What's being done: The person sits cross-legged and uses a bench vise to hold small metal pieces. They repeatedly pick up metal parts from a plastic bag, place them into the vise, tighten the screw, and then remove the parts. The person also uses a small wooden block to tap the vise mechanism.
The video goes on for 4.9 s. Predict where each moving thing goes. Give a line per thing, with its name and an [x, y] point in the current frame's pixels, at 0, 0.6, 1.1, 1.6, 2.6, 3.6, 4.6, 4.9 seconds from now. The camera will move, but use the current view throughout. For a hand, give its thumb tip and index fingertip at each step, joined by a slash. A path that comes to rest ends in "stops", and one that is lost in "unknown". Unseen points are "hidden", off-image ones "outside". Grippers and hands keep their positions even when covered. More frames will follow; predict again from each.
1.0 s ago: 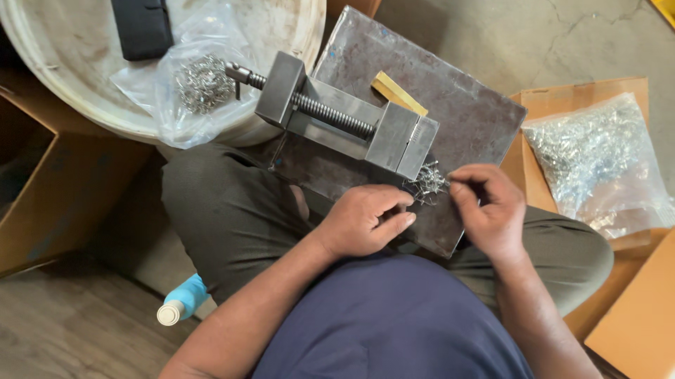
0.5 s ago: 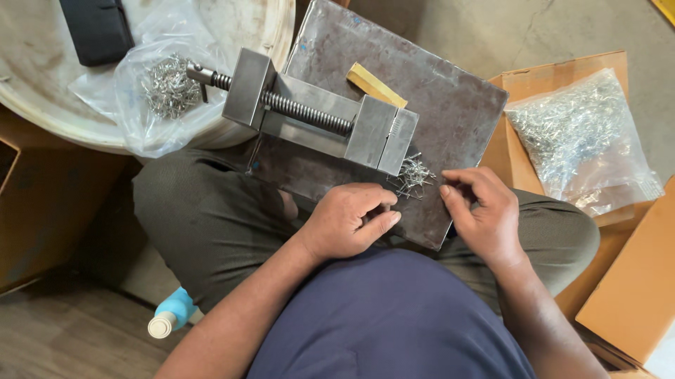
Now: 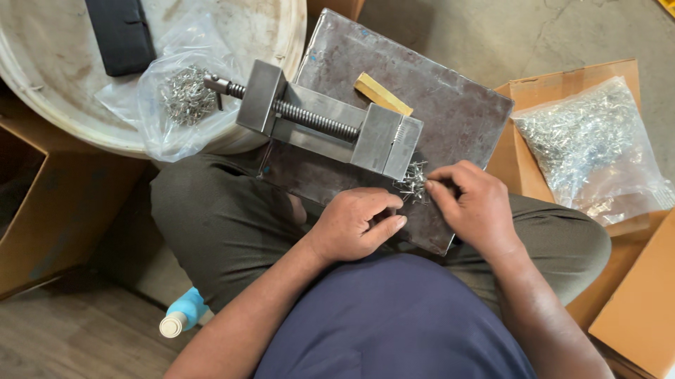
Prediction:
small metal pin: hidden [427, 183] [411, 205] [408, 212] [420, 130] hidden hidden hidden
right hand: [428, 184]/[433, 176] [431, 188]/[436, 181] [429, 206]/[432, 201] [415, 222]/[418, 207] [429, 131]/[434, 127] [445, 182]/[446, 170] [446, 184]/[447, 172] [439, 184]/[439, 178]

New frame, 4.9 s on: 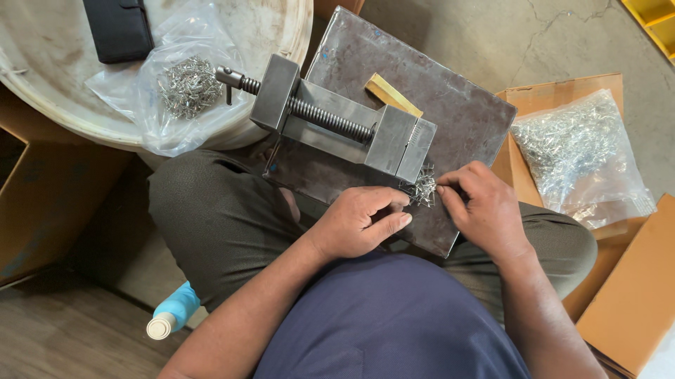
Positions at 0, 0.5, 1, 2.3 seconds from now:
small metal pin: hidden [427, 203] [422, 212] [440, 133]
left hand: [407, 220]/[406, 204] [411, 220]/[412, 197] [416, 222]/[419, 211] [416, 231]/[420, 212]
right hand: [441, 187]/[442, 181] [441, 208]/[442, 205] [432, 213]/[434, 205] [455, 142]/[453, 130]

